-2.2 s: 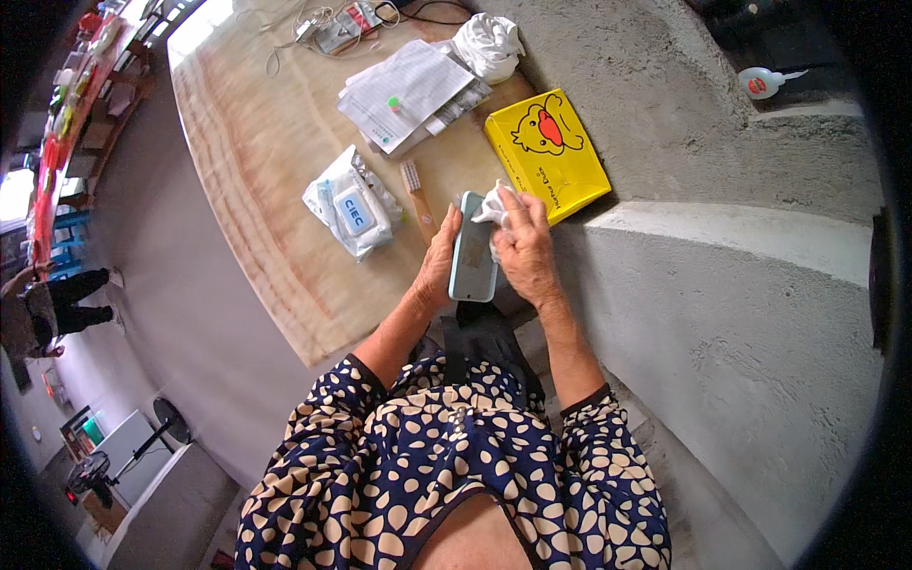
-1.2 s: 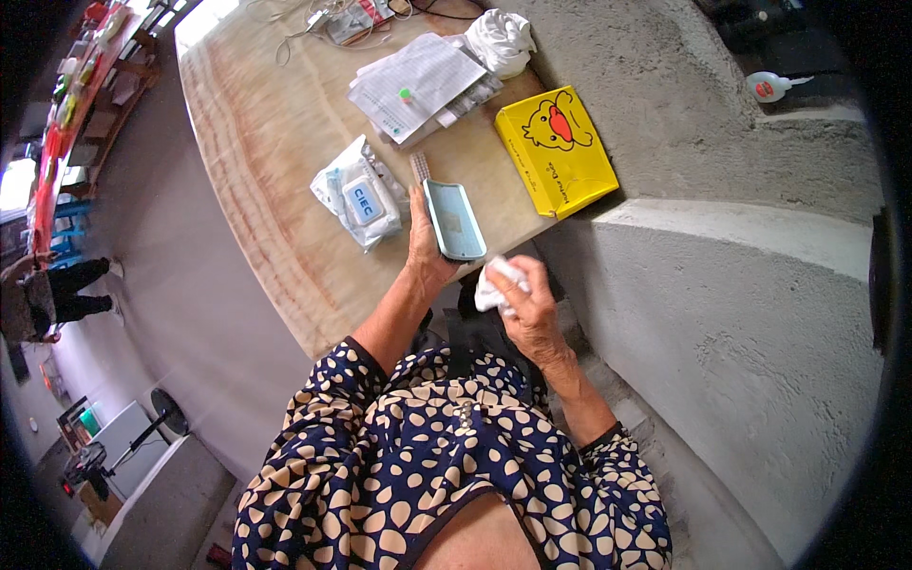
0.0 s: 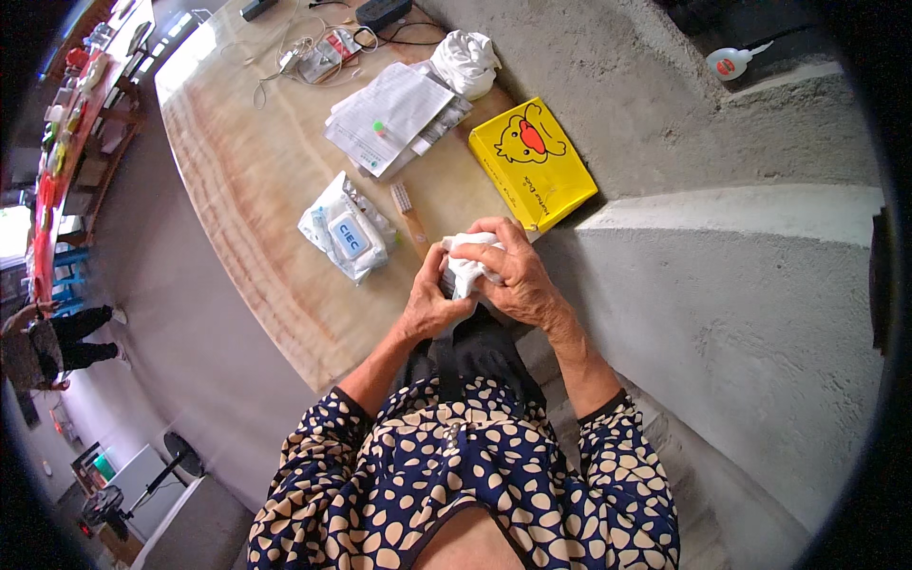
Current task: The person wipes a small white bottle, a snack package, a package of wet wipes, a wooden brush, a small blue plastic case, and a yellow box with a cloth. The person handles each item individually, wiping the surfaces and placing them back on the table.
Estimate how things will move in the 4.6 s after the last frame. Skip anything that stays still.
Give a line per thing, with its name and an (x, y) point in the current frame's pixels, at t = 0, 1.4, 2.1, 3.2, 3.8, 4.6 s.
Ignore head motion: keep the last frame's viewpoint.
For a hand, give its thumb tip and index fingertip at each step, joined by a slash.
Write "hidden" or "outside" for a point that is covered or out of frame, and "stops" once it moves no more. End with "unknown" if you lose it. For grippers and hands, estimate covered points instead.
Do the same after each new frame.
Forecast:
light blue scrub brush: (447, 278) (440, 282) (435, 281) (441, 293) (434, 286) (411, 279)
white wiping cloth: (469, 264) (452, 261) (440, 257) (436, 265) (433, 257) (425, 285)
left hand: (477, 300)/(466, 248) (432, 248)/(432, 227) (429, 244)/(435, 225) (411, 248)/(435, 237) (401, 244)/(424, 227) (377, 246)/(405, 228)
right hand: (481, 268)/(467, 244) (464, 275)/(456, 238) (457, 272)/(454, 233) (454, 266)/(454, 242) (446, 257)/(445, 240) (438, 297)/(423, 263)

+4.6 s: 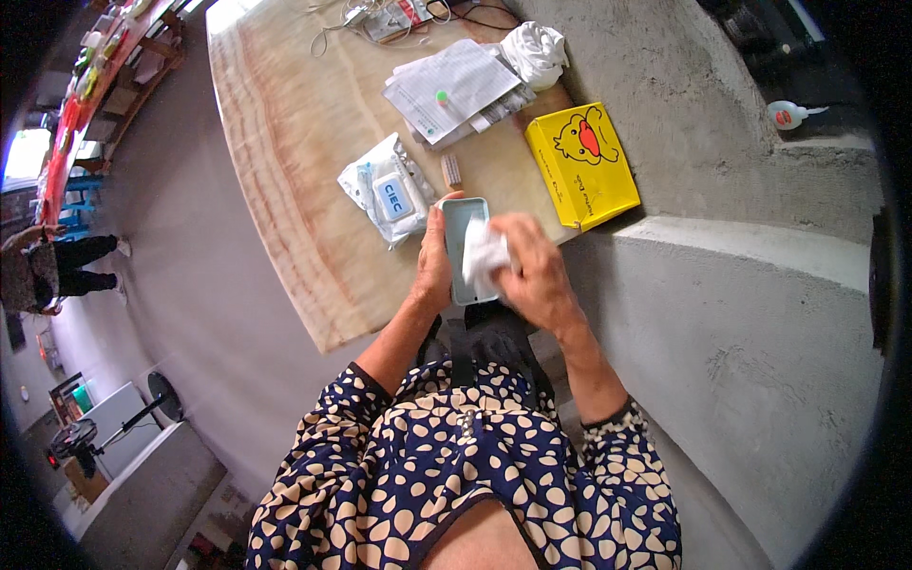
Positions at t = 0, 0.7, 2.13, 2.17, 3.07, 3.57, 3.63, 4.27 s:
light blue scrub brush: (462, 249) (469, 285) (441, 245) (444, 247) (468, 259) (467, 277) stops
white wiping cloth: (483, 256) (479, 255) (491, 266) (479, 259) (526, 267) (544, 272) (543, 265) (493, 264)
left hand: (434, 209)/(463, 198) (442, 226)/(465, 214) (414, 204)/(428, 192) (417, 206)/(431, 194) (476, 270)/(463, 236) (470, 264)/(462, 230) (461, 255)/(457, 226) (447, 233)/(465, 232)
right hand: (493, 271)/(487, 233) (497, 269)/(485, 233) (501, 279)/(492, 250) (493, 272)/(483, 241) (522, 270)/(511, 242) (572, 249)/(544, 233) (565, 245)/(542, 222) (495, 249)/(489, 224)

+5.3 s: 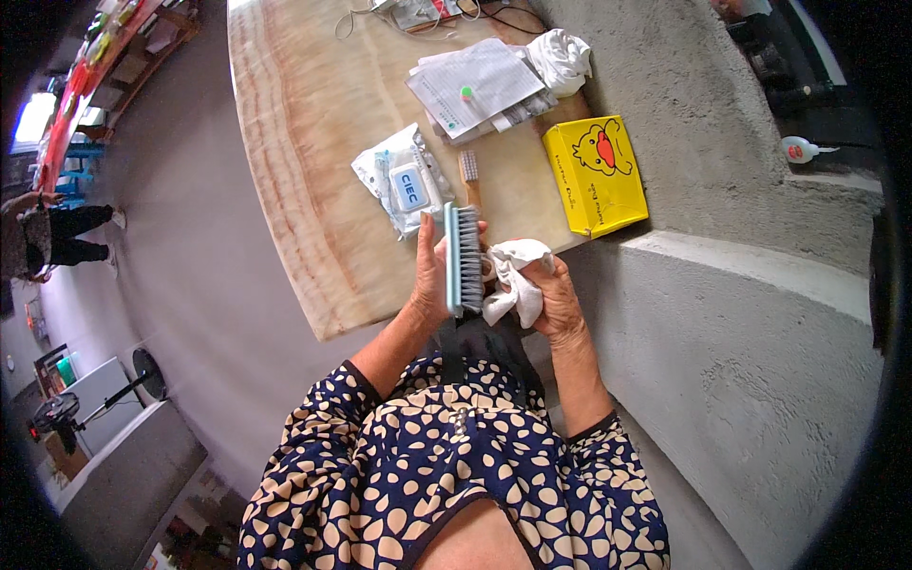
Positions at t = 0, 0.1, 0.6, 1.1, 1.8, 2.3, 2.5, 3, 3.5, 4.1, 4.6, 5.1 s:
light blue scrub brush: (462, 259) (470, 261) (453, 256) (454, 239) (494, 235) (492, 226) (523, 249) (476, 238) (488, 198) stops
white wiping cloth: (514, 279) (517, 280) (518, 265) (535, 273) (541, 288) (551, 302) (532, 279) (565, 342) (580, 335) (599, 323) (585, 260) (596, 256)
left hand: (419, 216)/(482, 227) (441, 216)/(488, 229) (447, 226)/(466, 228) (446, 208)/(461, 211) (470, 204)/(512, 209) (468, 196)/(505, 201) (524, 225)/(531, 227) (470, 223)/(463, 225) (474, 192)/(476, 193) (575, 182)/(542, 184) (575, 179)/(547, 191) (584, 175)/(573, 177)
right hand: (525, 260)/(511, 246) (523, 257)/(508, 245) (526, 239)/(510, 233) (548, 251)/(531, 242) (556, 295)/(542, 261) (559, 303)/(547, 272) (551, 287)/(537, 248) (571, 334)/(566, 312) (586, 334)/(580, 311) (605, 325)/(600, 300) (589, 248)/(588, 244) (603, 242)/(596, 239)

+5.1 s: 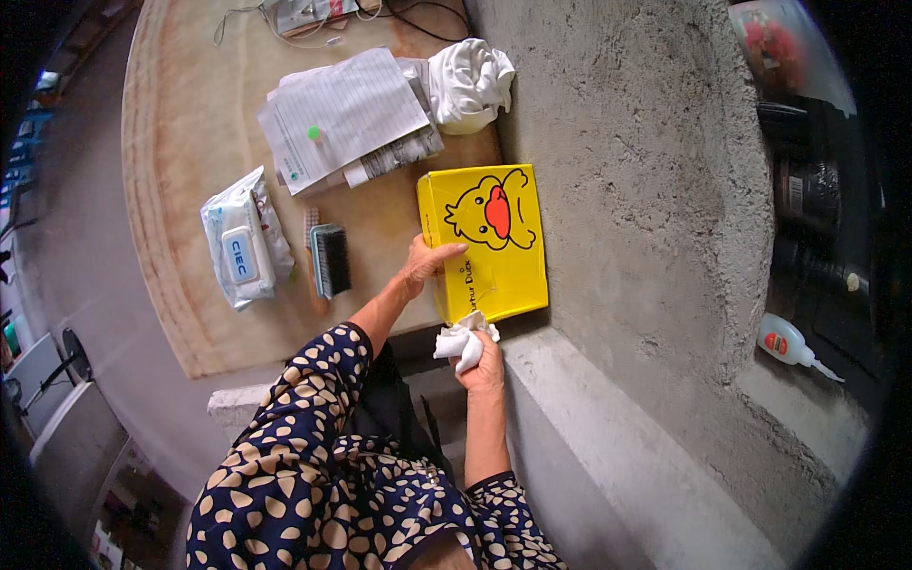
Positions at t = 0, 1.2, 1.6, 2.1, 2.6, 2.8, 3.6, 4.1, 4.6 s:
white wiping cloth: (463, 342) (189, 341) (234, 351) (251, 350) (228, 430) (176, 330) (168, 379) (255, 350) (137, 366)
yellow duck box: (484, 244) (331, 400) (241, 392) (219, 385) (222, 371) (230, 405) (194, 372) (180, 376) (168, 427)
left hand: (462, 247)/(456, 240) (292, 390)/(278, 327) (218, 383)/(234, 343) (187, 366)/(210, 327) (183, 343)/(210, 314) (189, 371)/(222, 335) (155, 339)/(192, 321) (156, 356)/(188, 332) (130, 396)/(159, 351)
right hand: (475, 328)/(469, 320) (201, 355)/(168, 325) (263, 368)/(222, 346) (281, 368)/(242, 333) (256, 447)/(213, 423) (205, 356)/(161, 315) (191, 421)/(161, 393) (269, 372)/(243, 339) (162, 393)/(131, 348)

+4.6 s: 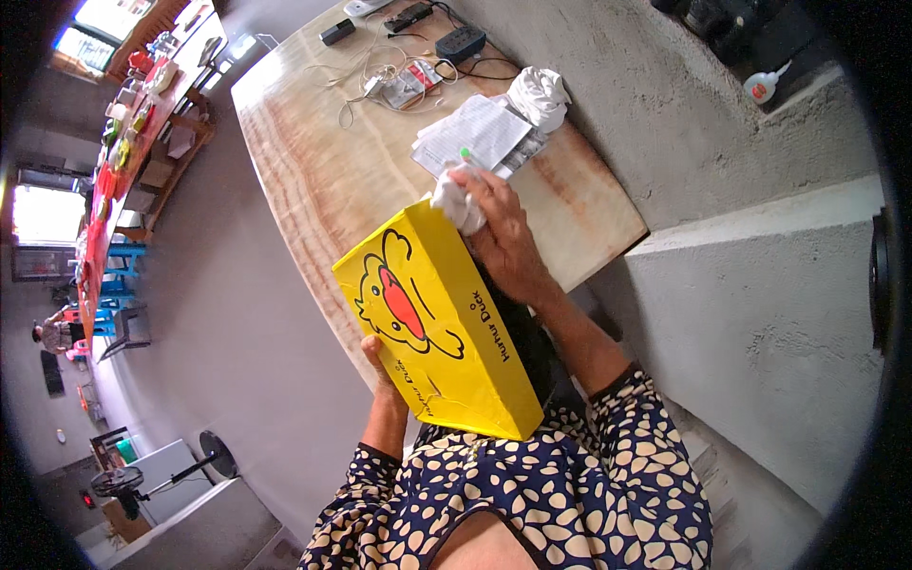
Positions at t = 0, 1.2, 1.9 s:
white wiping cloth: (457, 198) (476, 325) (523, 222)
yellow duck box: (435, 321) (401, 287) (447, 311)
left hand: (373, 335)/(402, 296) (351, 318)/(381, 290) (380, 336)/(406, 305)
right hand: (470, 222)/(463, 175) (491, 351)/(464, 327) (524, 217)/(504, 190)

